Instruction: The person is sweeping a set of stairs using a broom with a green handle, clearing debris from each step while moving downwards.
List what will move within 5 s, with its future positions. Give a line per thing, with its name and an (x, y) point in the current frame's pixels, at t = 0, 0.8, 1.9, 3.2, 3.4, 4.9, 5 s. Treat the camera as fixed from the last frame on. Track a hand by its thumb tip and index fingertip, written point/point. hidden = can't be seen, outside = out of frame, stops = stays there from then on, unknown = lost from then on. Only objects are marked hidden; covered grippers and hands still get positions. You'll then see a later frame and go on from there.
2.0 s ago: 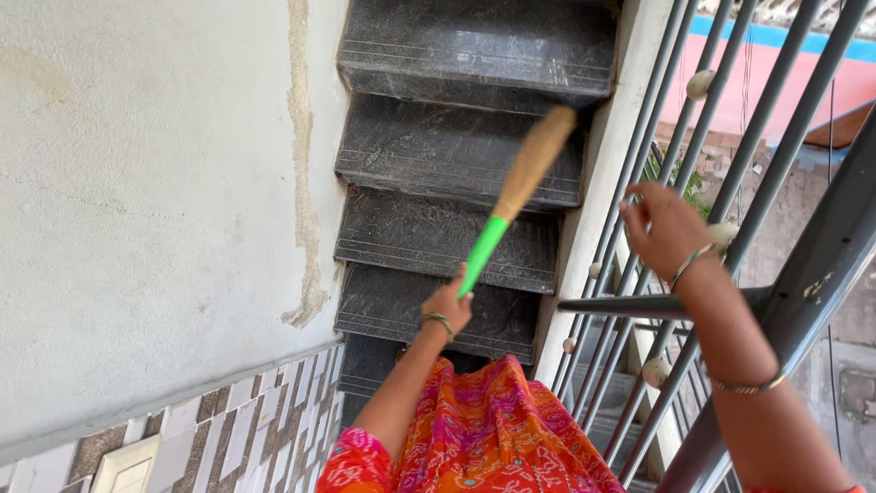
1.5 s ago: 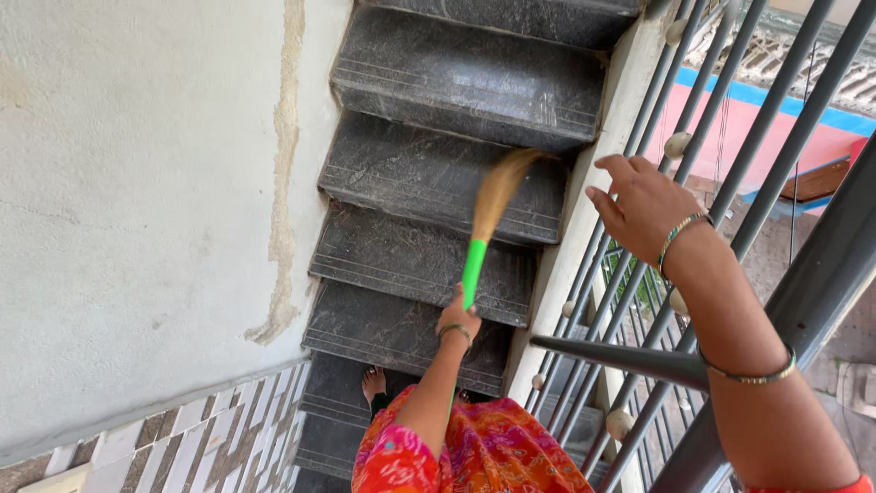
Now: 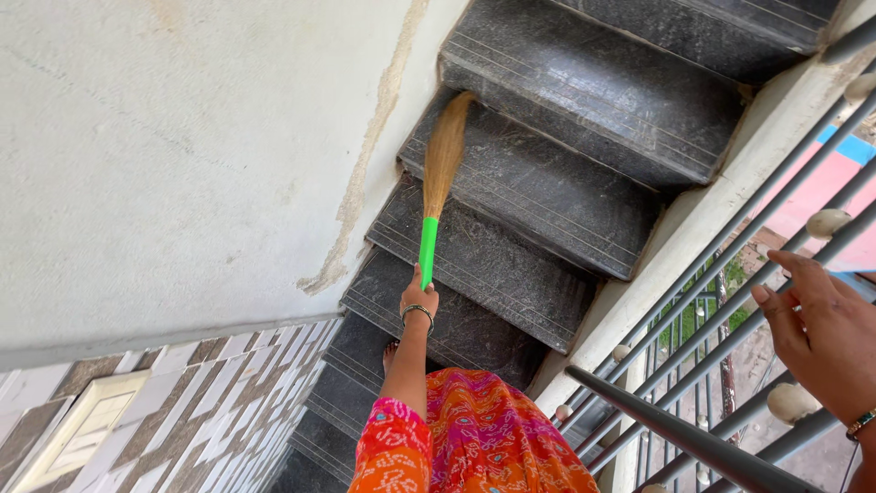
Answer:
grass broom with green handle: (428, 233) (439, 222) (372, 317) (493, 247) (455, 233) (406, 294) (413, 299)
left hand: (428, 288)/(415, 266) (443, 261)/(428, 240) (364, 388)/(353, 358) (472, 295)/(469, 271) (443, 280)/(435, 258) (408, 339)/(394, 318) (411, 349)/(395, 326)
right hand: (757, 292)/(778, 262) (775, 277)/(774, 243) (751, 295)/(775, 259) (772, 290)/(804, 261) (761, 290)/(791, 260) (849, 208)/(870, 186) (806, 251)/(807, 227)

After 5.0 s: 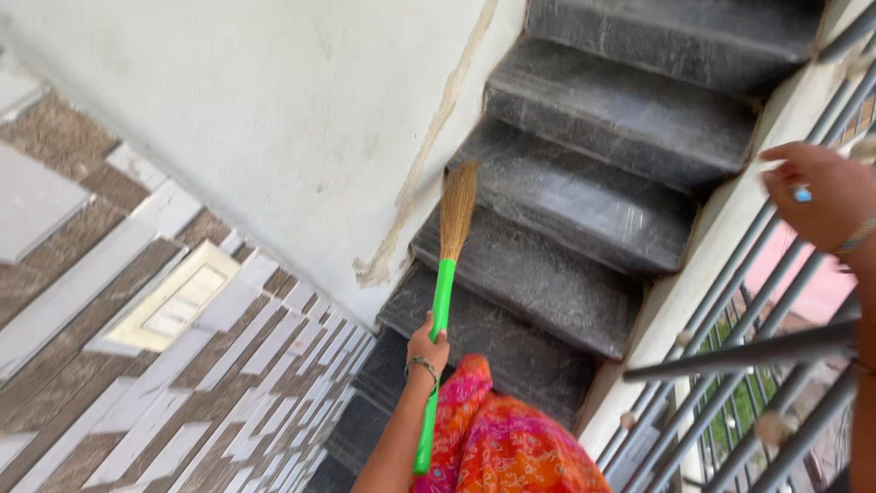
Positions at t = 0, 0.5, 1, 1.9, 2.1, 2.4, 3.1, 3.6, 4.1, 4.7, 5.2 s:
grass broom with green handle: (445, 283) (518, 371) (579, 437) (596, 421) (600, 409) (591, 400) (591, 408) (574, 394) (548, 394) (528, 409) (494, 411)
left hand: (442, 328)/(427, 309) (500, 399)/(483, 376) (479, 423)/(476, 411) (430, 422)/(437, 417) (430, 414)/(434, 417) (422, 405)/(429, 410) (407, 370)/(404, 359) (412, 373)/(408, 360) (391, 395)/(390, 381) (374, 375)/(375, 361) (380, 370)/(381, 354)
right hand: (766, 186)/(764, 170) (505, 404)/(499, 418) (557, 444)/(550, 460) (579, 441)/(580, 459) (580, 429)/(579, 445) (577, 422)/(580, 439) (570, 430)/(579, 449) (554, 440)/(576, 446) (524, 430)/(550, 424) (498, 470)/(528, 464) (472, 444)/(493, 451)

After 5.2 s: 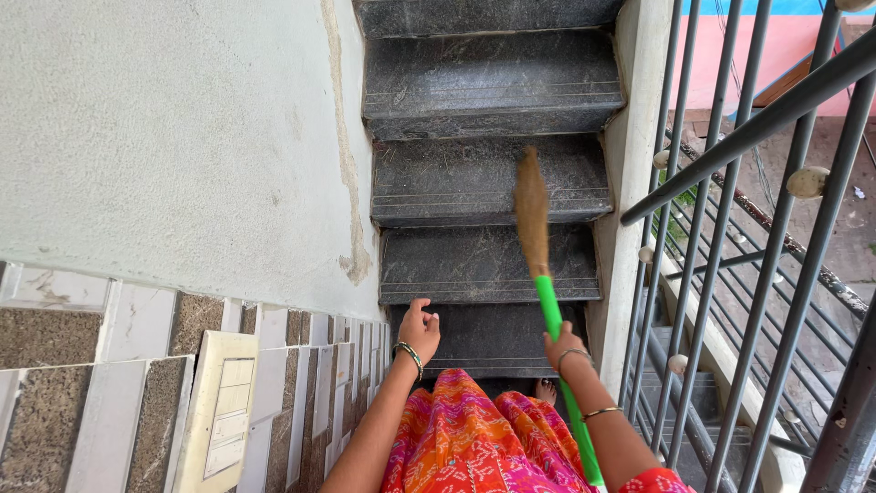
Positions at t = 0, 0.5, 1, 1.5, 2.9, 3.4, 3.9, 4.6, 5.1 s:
grass broom with green handle: (547, 296) (561, 266) (511, 285) (569, 250) (469, 255) (454, 219) (473, 278) (454, 223) (481, 297)
left hand: (436, 314)/(427, 301) (415, 309)/(406, 298) (402, 313)/(393, 299) (393, 317)/(385, 305) (364, 344)/(357, 333) (363, 345)/(356, 335) (380, 328)/(370, 319) (380, 332)/(369, 323) (383, 325)/(373, 316)
right hand: (545, 333)/(564, 329) (560, 321)/(579, 313) (521, 333)/(536, 316) (551, 287)/(563, 290) (500, 303)/(507, 274) (476, 258)/(483, 237) (515, 319)/(509, 286) (486, 267)/(487, 238) (527, 345)/(525, 311)

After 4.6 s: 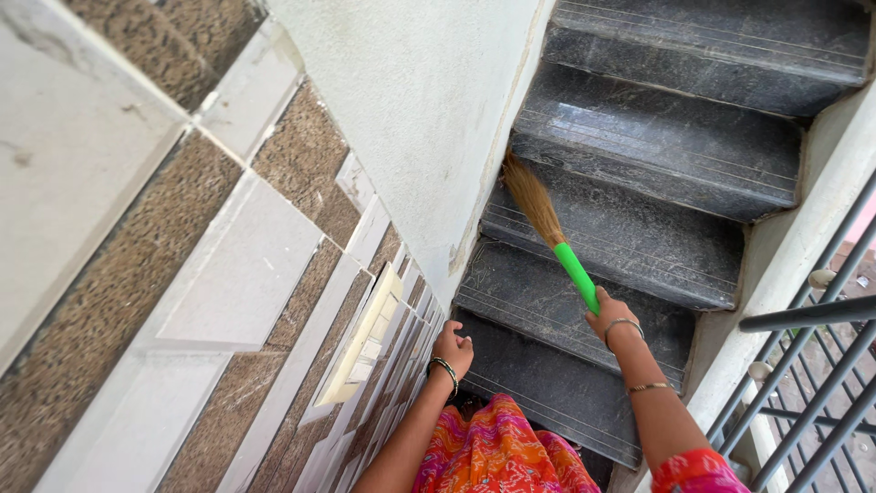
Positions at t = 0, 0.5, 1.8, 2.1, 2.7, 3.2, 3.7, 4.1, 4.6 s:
grass broom with green handle: (571, 263) (573, 345) (653, 387) (655, 369) (580, 387) (631, 379) (669, 380) (691, 350) (710, 331)
left hand: (468, 339)/(459, 326) (473, 334)/(464, 321) (480, 331)/(473, 320) (478, 334)/(471, 322) (509, 346)/(501, 333) (533, 346)/(524, 336) (570, 358)/(560, 351) (666, 379)/(647, 376) (714, 381)/(689, 356)
right hand: (590, 317)/(599, 289) (609, 412)/(616, 377) (656, 450)/(675, 456) (645, 410)/(665, 418) (608, 444)/(621, 443) (665, 449)/(682, 450) (704, 451)/(719, 453) (703, 403)/(697, 416) (697, 376)/(688, 375)

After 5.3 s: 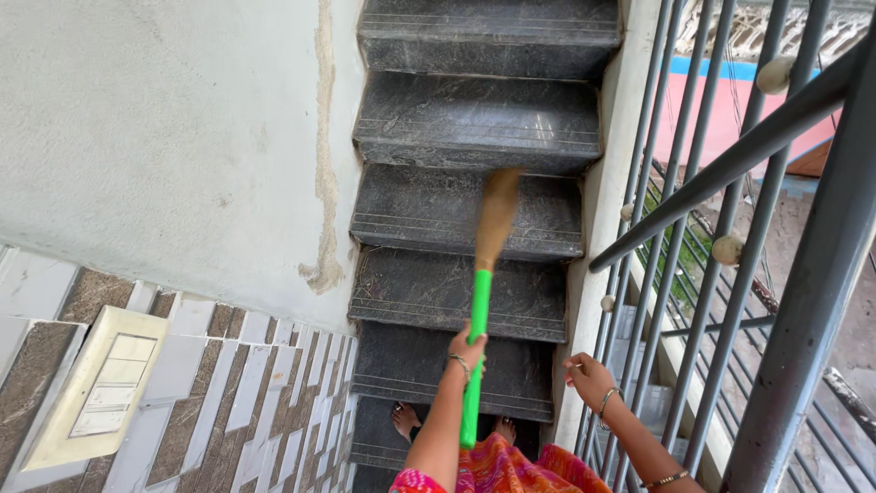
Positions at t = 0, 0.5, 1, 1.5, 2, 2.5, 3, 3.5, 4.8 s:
grass broom with green handle: (480, 292) (458, 298) (500, 281) (428, 269) (388, 270) (378, 310) (387, 307) (375, 261) (374, 292)
left hand: (482, 336)/(468, 319) (459, 356)/(441, 330) (498, 318)/(489, 304) (434, 301)/(429, 292) (406, 297)/(400, 292) (394, 339)/(394, 338) (398, 360)/(383, 340) (388, 290)/(380, 284) (371, 338)/(377, 329)
right hand: (568, 364)/(563, 366) (543, 358)/(539, 363) (564, 361)/(558, 366) (560, 364)/(558, 367) (562, 367)/(560, 371) (558, 366)/(554, 368) (534, 358)/(535, 364) (549, 363)/(552, 369) (488, 372)/(490, 375)

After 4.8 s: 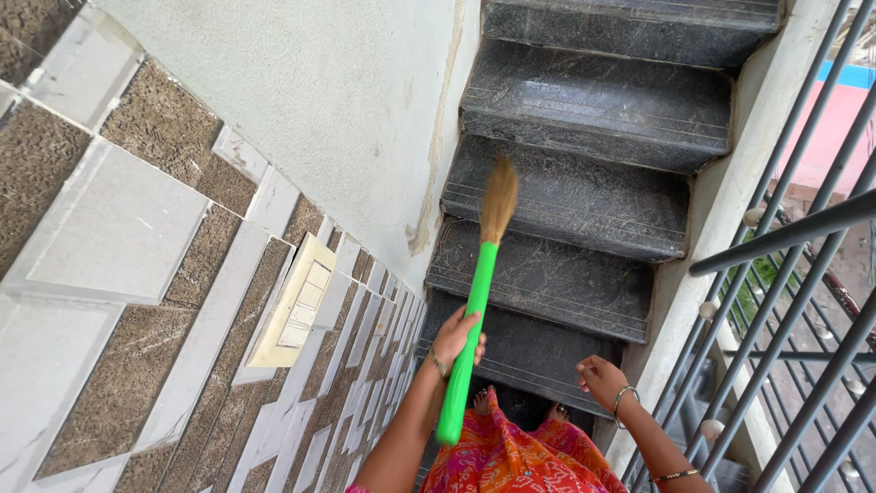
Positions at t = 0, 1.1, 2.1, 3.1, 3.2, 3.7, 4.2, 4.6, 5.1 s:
grass broom with green handle: (483, 270) (548, 379) (594, 434) (608, 420) (616, 425) (618, 424) (527, 397) (565, 392) (519, 367)
left hand: (477, 314)/(479, 306) (521, 430)/(519, 433) (518, 480)/(527, 473) (441, 404)/(448, 400) (434, 404)/(441, 400) (403, 397)/(412, 389) (395, 394)/(373, 371) (391, 402)/(379, 383) (386, 406)/(372, 384)
right hand: (579, 367)/(578, 369) (558, 406)/(544, 422) (598, 475)/(594, 483) (583, 467)/(591, 478) (592, 457)/(596, 471) (591, 456)/(605, 472) (523, 453)/(541, 453) (546, 429)/(560, 437) (533, 424)/(551, 409)

